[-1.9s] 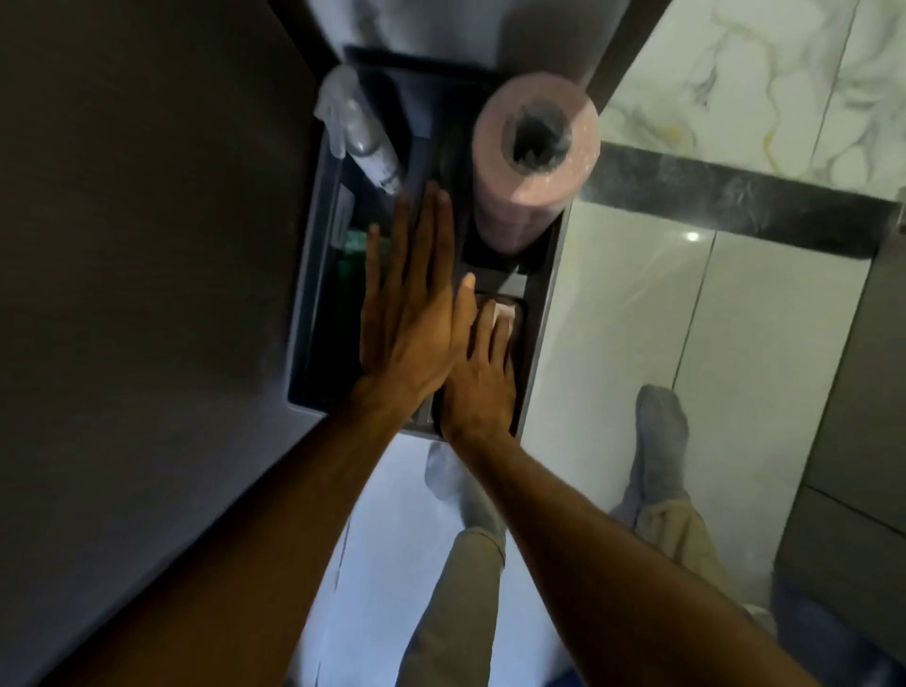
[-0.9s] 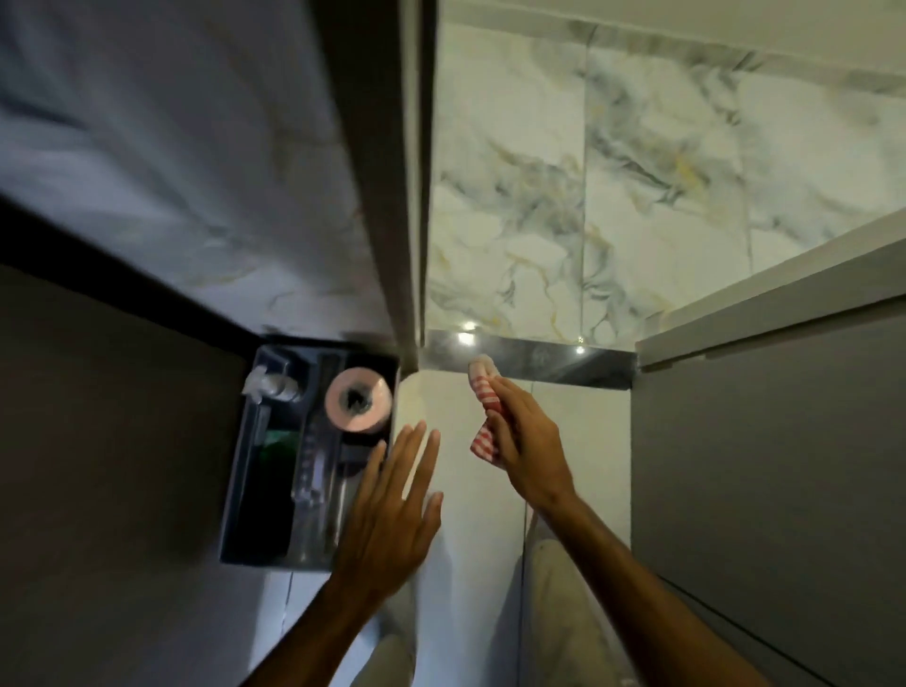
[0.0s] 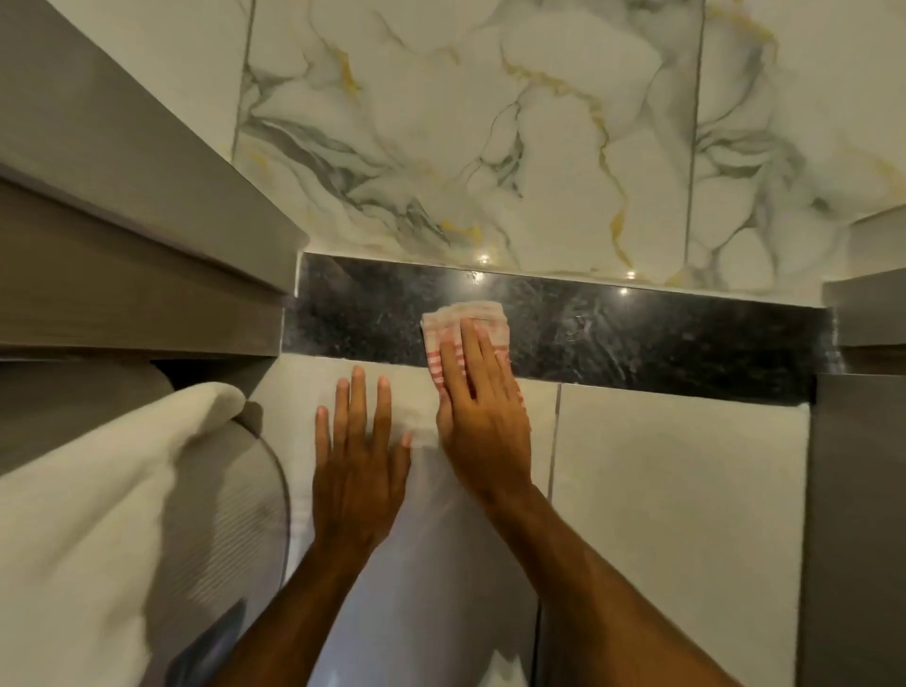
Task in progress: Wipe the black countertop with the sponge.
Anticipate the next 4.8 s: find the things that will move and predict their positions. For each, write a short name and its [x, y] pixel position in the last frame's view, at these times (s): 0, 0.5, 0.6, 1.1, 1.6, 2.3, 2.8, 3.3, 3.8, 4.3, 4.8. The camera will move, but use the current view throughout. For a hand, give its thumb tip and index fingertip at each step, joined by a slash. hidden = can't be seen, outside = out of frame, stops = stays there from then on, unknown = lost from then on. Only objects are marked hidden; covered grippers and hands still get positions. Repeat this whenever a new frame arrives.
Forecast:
pink and white striped sponge cloth: [469, 350] [536, 333] [515, 284] [467, 293] [383, 288] [334, 368] [502, 387] [630, 417] [724, 386] [790, 380] [780, 354]
left hand: [402, 437]/[374, 390] [401, 431]/[375, 384] [402, 431]/[377, 383] [383, 431]/[348, 385] [366, 445]/[325, 400] [361, 446]/[316, 404] [393, 441]/[370, 393] [440, 427]/[428, 368] [528, 463]/[520, 399] [552, 441]/[547, 385] [551, 441]/[546, 383]
right hand: [447, 388]/[457, 349] [503, 359]/[533, 309] [483, 313]/[518, 264] [425, 325]/[453, 275] [365, 315]/[389, 262] [380, 409]/[364, 356] [477, 414]/[496, 360] [581, 416]/[625, 379] [660, 389]/[725, 368] [721, 377]/[784, 355] [726, 366]/[786, 336]

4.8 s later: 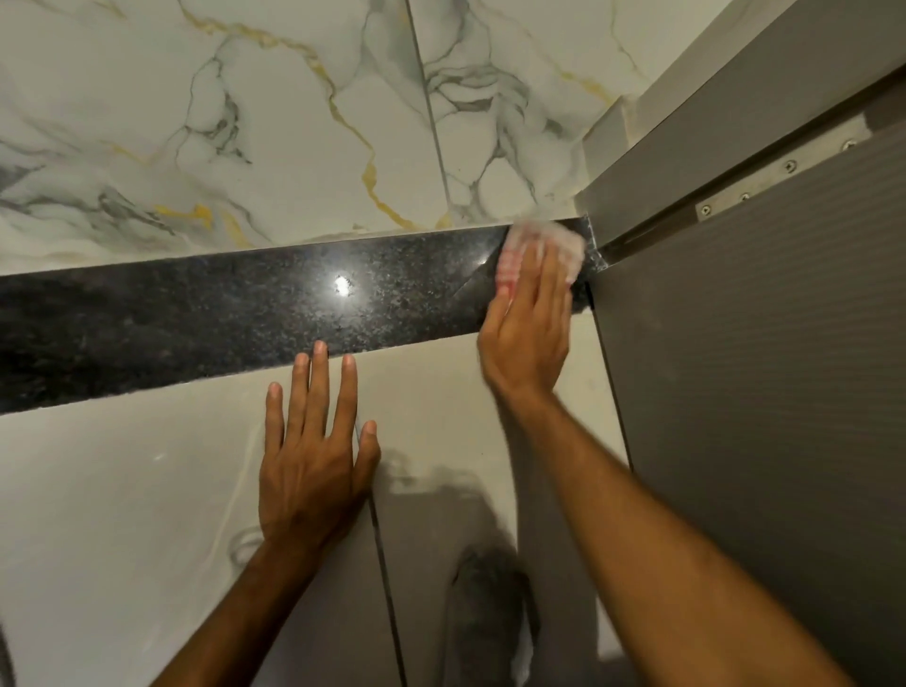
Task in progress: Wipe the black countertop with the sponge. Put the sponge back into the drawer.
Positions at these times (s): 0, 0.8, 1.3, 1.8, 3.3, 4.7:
pink and white striped sponge cloth: [538, 262] [554, 298] [568, 350] [557, 350] [80, 424] hidden
left hand: [358, 422]/[332, 360] [357, 424]/[333, 362] [357, 425]/[333, 362] [353, 432]/[324, 369] [139, 563]/[75, 524] unknown
right hand: [508, 290]/[547, 246] [515, 322]/[569, 291] [525, 367]/[583, 344] [512, 371]/[568, 343] [141, 472]/[92, 409] unknown

